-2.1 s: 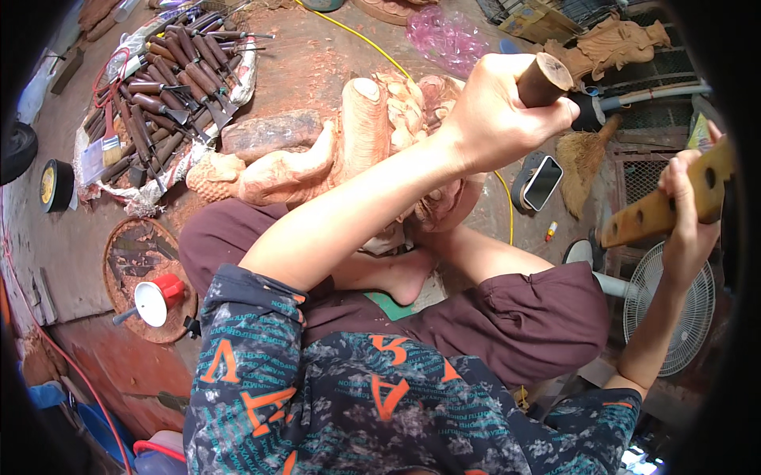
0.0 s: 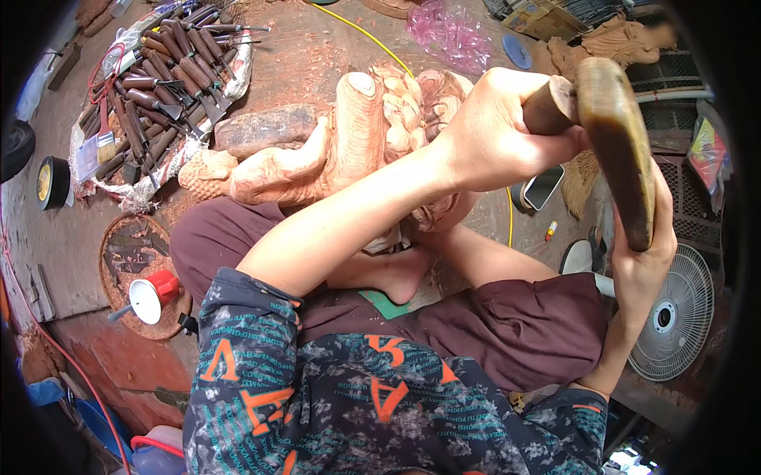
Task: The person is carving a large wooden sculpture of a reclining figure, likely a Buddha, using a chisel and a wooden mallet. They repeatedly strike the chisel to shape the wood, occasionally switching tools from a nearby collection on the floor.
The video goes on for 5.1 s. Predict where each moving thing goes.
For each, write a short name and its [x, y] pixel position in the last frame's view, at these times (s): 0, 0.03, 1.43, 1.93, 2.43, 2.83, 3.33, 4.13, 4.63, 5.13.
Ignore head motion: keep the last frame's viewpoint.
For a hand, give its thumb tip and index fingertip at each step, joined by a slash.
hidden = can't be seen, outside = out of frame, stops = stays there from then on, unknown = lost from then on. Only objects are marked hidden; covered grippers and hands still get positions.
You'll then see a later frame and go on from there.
flat wooden mallet with holes: [625, 160] [632, 156] [703, 182] [685, 107] [643, 97] [694, 119] [593, 89] [666, 85] [610, 82] [677, 186]
wide-bladed wooden-handled chisel: [541, 110] [536, 105] [543, 62] [529, 63] [518, 59] [522, 57] [463, 47] [456, 61] [465, 62] [515, 95]
left hand: [589, 142]/[562, 139] [584, 137]/[557, 136] [570, 78]/[554, 77] [572, 82]/[547, 86] [560, 81]/[531, 83] [565, 81]/[546, 76] [506, 22]/[496, 46] [493, 19]/[483, 51] [508, 18]/[492, 54] [571, 94]/[548, 107]
right hand: [630, 209]/[650, 167] [627, 205]/[649, 163] [666, 149]/[677, 107] [653, 149]/[662, 100] [647, 143]/[657, 102] [653, 156]/[659, 107] [630, 150]/[626, 86] [632, 107]/[619, 37] [621, 128]/[622, 63] [634, 181]/[647, 168]

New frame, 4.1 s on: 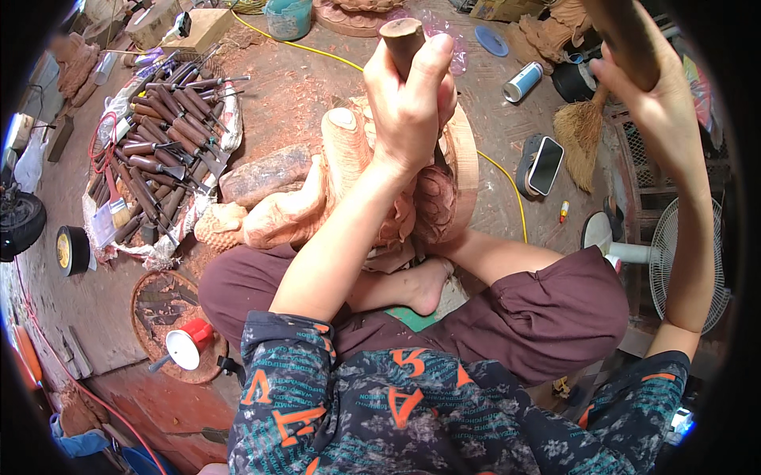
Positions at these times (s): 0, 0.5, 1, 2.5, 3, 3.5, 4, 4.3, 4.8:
flat wooden mallet with holes: [630, 42] [575, 57] [666, 145] [535, 141] [532, 138] [602, 162] [624, 224] [657, 265] [599, 299]
wide-bladed wooden-handled chisel: [416, 85] [425, 84] [474, 109] [382, 166] [384, 182] [525, 221] [504, 238] [501, 232] [493, 224]
left hand: [440, 34]/[441, 68] [454, 29]/[450, 68] [527, 93]/[512, 108] [313, 129]/[366, 137] [321, 155]/[366, 160] [575, 286]/[596, 272] [552, 291]/[542, 274] [558, 281]/[536, 267] [560, 252]/[524, 247]
right hand: [603, 76]/[571, 7] [598, 101]/[582, 33] [622, 152]/[632, 136] [574, 187]/[567, 131] [572, 184]/[564, 129] [598, 208]/[612, 165] [609, 239]/[629, 211] [619, 240]/[638, 228] [618, 252]/[640, 251]

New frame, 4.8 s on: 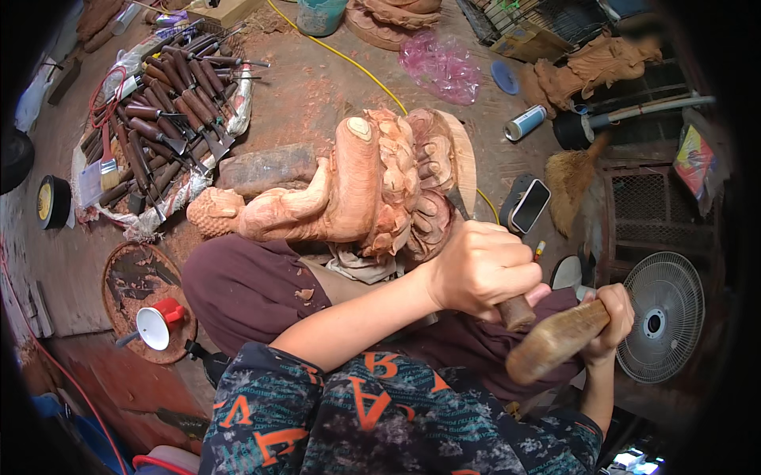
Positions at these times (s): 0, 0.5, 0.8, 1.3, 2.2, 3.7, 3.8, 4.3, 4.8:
flat wooden mallet with holes: [565, 336] [562, 332] [564, 333] [572, 374] [549, 360] [546, 347] [563, 400] [557, 380] [588, 400]
wide-bladed wooden-handled chisel: [485, 259] [478, 254] [472, 252] [469, 246] [469, 260] [457, 261] [457, 261] [464, 261] [475, 255]
left hand: [539, 292]/[509, 283] [528, 287]/[502, 276] [525, 290]/[500, 279] [519, 279]/[489, 268] [517, 306]/[483, 292] [490, 303]/[467, 291] [487, 308]/[468, 295] [496, 312]/[478, 300] [516, 304]/[491, 286]
right hand: [588, 298]/[608, 301] [597, 287]/[611, 282] [604, 290]/[619, 295] [599, 292]/[613, 293] [576, 287]/[588, 291] [591, 305]/[595, 312] [592, 305]/[595, 314] [590, 301]/[601, 305] [597, 303]/[617, 311]

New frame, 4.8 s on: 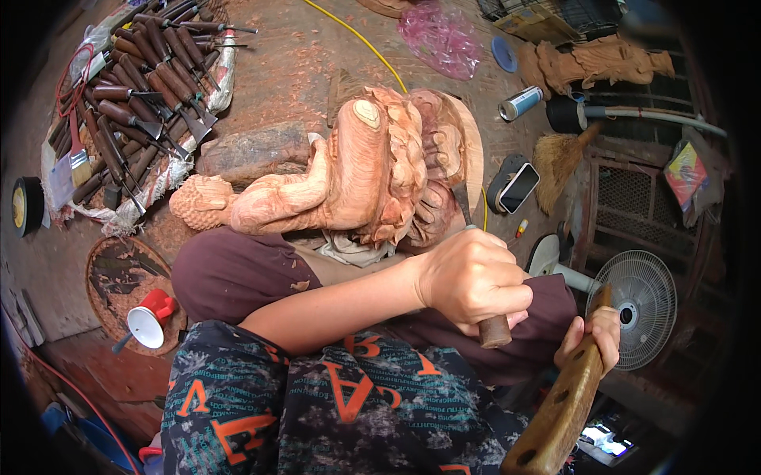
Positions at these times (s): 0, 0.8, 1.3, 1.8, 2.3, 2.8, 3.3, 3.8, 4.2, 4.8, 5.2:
flat wooden mallet with holes: [566, 398] [589, 389] [551, 339] [588, 358] [589, 371] [584, 360] [565, 338] [629, 310] [627, 280] [623, 313] [603, 360]
wide-bladed wooden-handled chisel: [479, 264] [474, 257] [468, 249] [491, 260] [489, 255] [485, 249] [490, 244] [517, 237] [524, 205] [497, 255] [485, 250]
left hand: [513, 313]/[493, 297] [511, 302]/[492, 287] [495, 308]/[491, 293] [516, 321]/[512, 299] [525, 302]/[510, 288] [524, 297]/[510, 284] [529, 293]/[516, 275] [559, 281]/[550, 264] [587, 231]/[567, 218] [550, 296]/[524, 290] [531, 295]/[509, 280]
right hand: [583, 313]/[599, 327] [584, 310]/[601, 319] [576, 281]/[586, 286] [580, 279]/[599, 284] [582, 298]/[602, 302] [588, 293]/[601, 296] [586, 281]/[599, 285] [580, 270]/[602, 265] [593, 274]/[609, 266] [583, 272]/[599, 268] [587, 291]/[610, 293]

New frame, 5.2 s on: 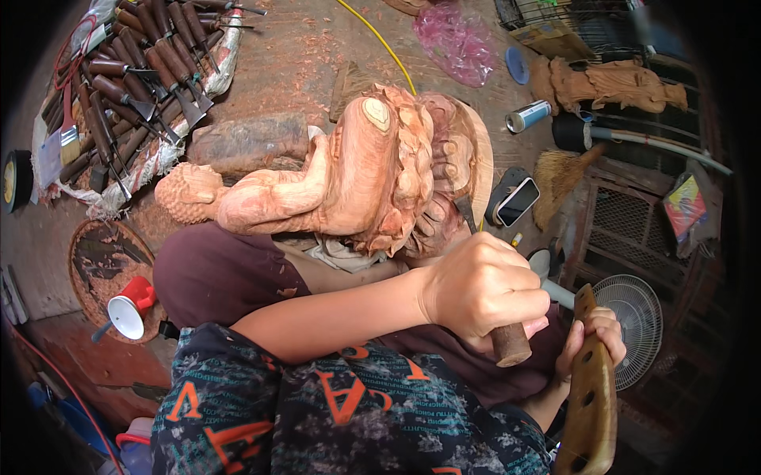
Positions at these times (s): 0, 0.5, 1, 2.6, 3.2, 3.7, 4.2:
flat wooden mallet with holes: [590, 392] [541, 369] [526, 359] [610, 252] [637, 167] [653, 171] [609, 234]
wide-bladed wooden-handled chisel: [489, 275] [482, 275] [463, 280] [474, 123] [479, 127] [482, 125] [558, 158]
left hand: [529, 326]/[510, 310] [516, 315]/[499, 298] [509, 317]/[482, 315] [507, 53]/[503, 73] [524, 80]/[503, 105] [526, 81]/[511, 99] [580, 195]/[579, 160]
right hand: [581, 322]/[605, 329] [567, 307]/[580, 312] [563, 309]/[574, 311] [561, 284]/[585, 258] [637, 193]/[653, 164] [625, 166]/[639, 119] [577, 283]/[606, 245]

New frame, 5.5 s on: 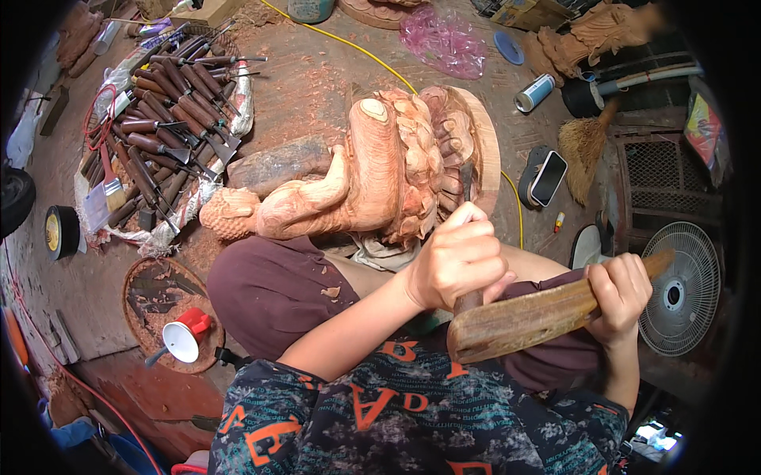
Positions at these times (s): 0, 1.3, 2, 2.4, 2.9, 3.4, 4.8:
flat wooden mallet with holes: [549, 312] [501, 277] [498, 278] [500, 278] [564, 140] [644, 170] [643, 141]
narrow wooden-handled chisel: hidden hidden hidden [218, 107] [290, 21] [555, 153] [538, 150]
left hand: [507, 274]/[484, 276] [160, 161]/[147, 148] [224, 95]/[219, 96] [232, 88]/[230, 85] [314, 20]/outside [603, 158]/[612, 128] [587, 144]/[582, 123]
right hand: [585, 283]/[597, 273] [521, 299]/[505, 271] [516, 297]/[500, 271] [519, 294]/[508, 267] [550, 207]/[559, 164] [630, 168]/[637, 122] [623, 174]/[646, 136]

